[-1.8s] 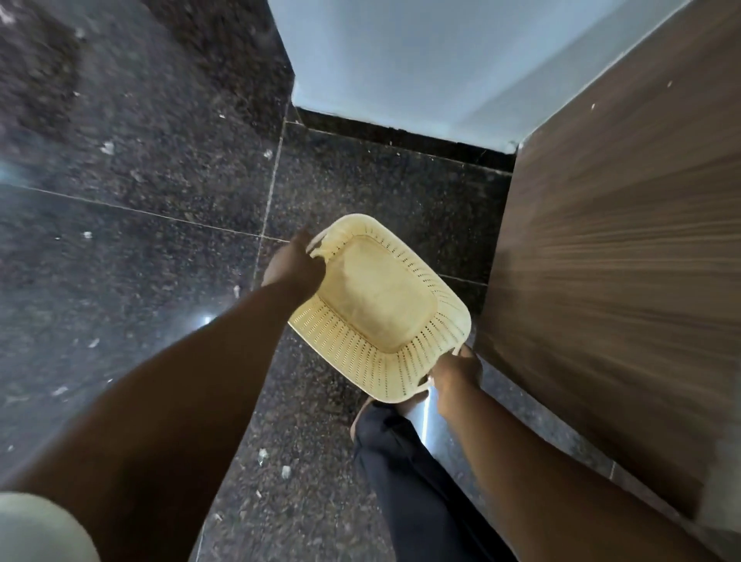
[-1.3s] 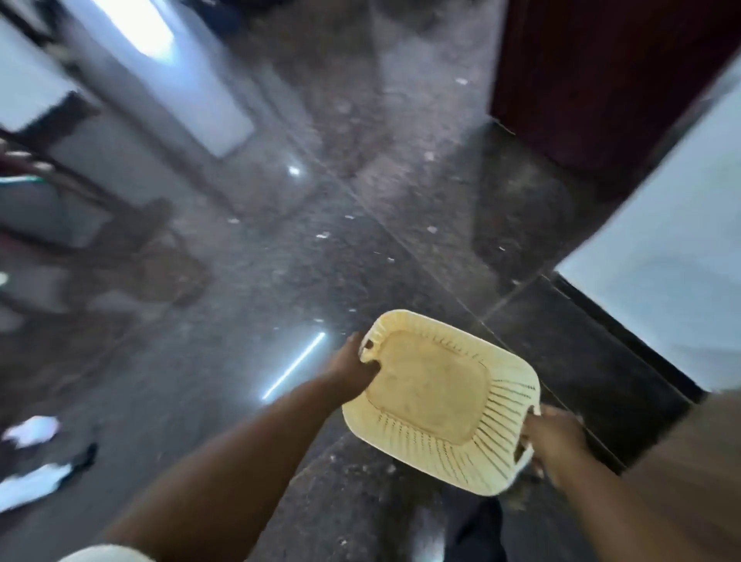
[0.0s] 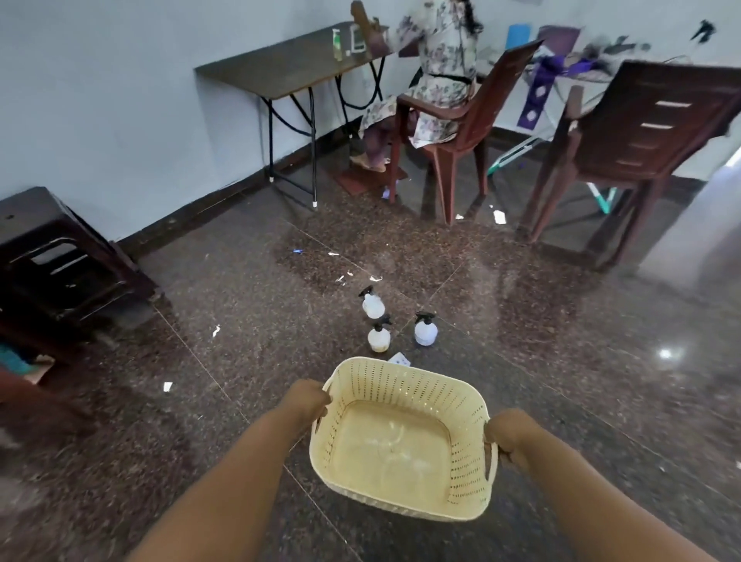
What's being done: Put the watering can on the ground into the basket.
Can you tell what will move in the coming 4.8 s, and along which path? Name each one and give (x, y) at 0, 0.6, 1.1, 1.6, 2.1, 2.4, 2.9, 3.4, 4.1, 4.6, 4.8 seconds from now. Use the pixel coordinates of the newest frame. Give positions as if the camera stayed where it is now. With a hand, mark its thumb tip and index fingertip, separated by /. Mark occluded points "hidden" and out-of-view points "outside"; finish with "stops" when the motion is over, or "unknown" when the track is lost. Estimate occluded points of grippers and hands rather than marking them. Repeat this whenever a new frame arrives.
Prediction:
cream plastic basket: (401, 440) (311, 325) (332, 321) (342, 339) stops
white spray bottle with black trigger: (379, 337) (379, 337) (379, 337) (379, 337) (379, 337) (383, 338) (381, 334) (362, 304) (340, 325) (351, 328) (353, 331)
white spray bottle with purple dots: (399, 360) (399, 360) (399, 360) (399, 360) (399, 360) (399, 360) (399, 370) (401, 373) (372, 336) (353, 339) (357, 344)
left hand: (324, 403)/(328, 409) (285, 278)/(286, 281) (325, 284)/(322, 287) (336, 310)/(335, 312) (372, 303)/(373, 305) (382, 327)/(384, 323) (382, 317)/(377, 320) (354, 287)/(355, 289) (330, 314)/(341, 315) (344, 317)/(347, 324) (348, 319)/(351, 327)
right hand: (504, 444)/(493, 445) (355, 354)/(352, 360) (359, 349)/(385, 355) (362, 372)/(381, 382) (395, 369)/(399, 371) (413, 380)/(416, 382) (409, 387)/(414, 390) (400, 388)/(406, 386) (369, 337)/(368, 343) (348, 338)/(346, 336) (356, 341)/(352, 340)

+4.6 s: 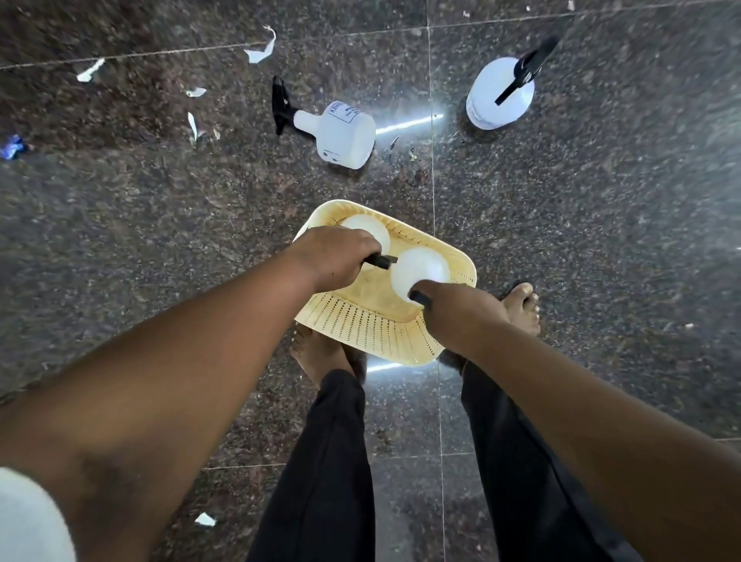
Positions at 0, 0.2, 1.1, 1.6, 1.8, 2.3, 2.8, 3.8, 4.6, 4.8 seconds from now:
cream plastic basket: (382, 284) (382, 284) (382, 284) (382, 284) (382, 284) (382, 284) (382, 284) (382, 284) (403, 287) (428, 311)
white spray bottle with black trigger: (366, 238) (372, 236) (366, 239) (366, 239) (366, 239) (366, 239) (366, 239) (366, 239) (382, 250) (406, 261)
white spray bottle with purple dots: (419, 275) (414, 260) (418, 262) (418, 262) (418, 262) (418, 262) (418, 262) (418, 262) (439, 272) (467, 295)
white spray bottle with printed label: (339, 133) (339, 133) (339, 133) (337, 150) (297, 161) (324, 325) (345, 278) (329, 278) (341, 295) (347, 309)
white spray bottle with black trigger: (500, 93) (500, 93) (498, 92) (504, 106) (548, 137) (455, 382) (394, 315) (380, 296) (398, 316) (413, 346)
left hand: (356, 254)/(372, 258) (365, 246)/(381, 250) (291, 137)/(302, 97) (293, 146)/(286, 129) (242, 182)/(231, 164) (265, 345)/(285, 285) (329, 308)/(320, 303) (255, 227)/(239, 204) (307, 263)/(319, 251) (323, 266)/(337, 253)
right hand: (433, 305)/(410, 293) (432, 277)/(407, 269) (526, 80)/(499, 79) (530, 96)/(516, 86) (577, 135)/(575, 117) (476, 477)/(470, 416) (412, 352)/(386, 328) (481, 302)/(494, 291) (498, 311)/(487, 301) (541, 350)/(544, 331)

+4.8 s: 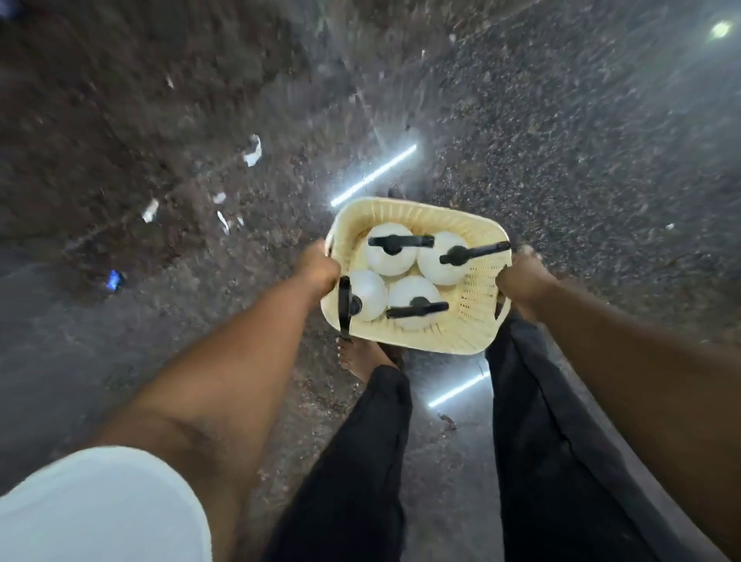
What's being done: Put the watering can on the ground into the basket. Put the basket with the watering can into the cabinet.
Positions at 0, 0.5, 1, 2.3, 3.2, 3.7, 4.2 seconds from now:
cream plastic basket: (417, 275) (580, 447) outside outside hidden hidden outside
white spray bottle with black trigger: (391, 248) (569, 374) outside outside hidden hidden outside
white spray bottle with purple dots: (446, 257) (612, 424) outside outside hidden hidden outside
white spray bottle with printed label: (362, 297) (479, 403) outside outside hidden hidden outside
white spray bottle with black trigger: (415, 302) (555, 477) outside outside hidden hidden outside
left hand: (333, 267)/(340, 257) (503, 358)/(541, 382) outside outside unknown
right hand: (511, 274)/(517, 264) (656, 493)/(620, 467) outside outside unknown

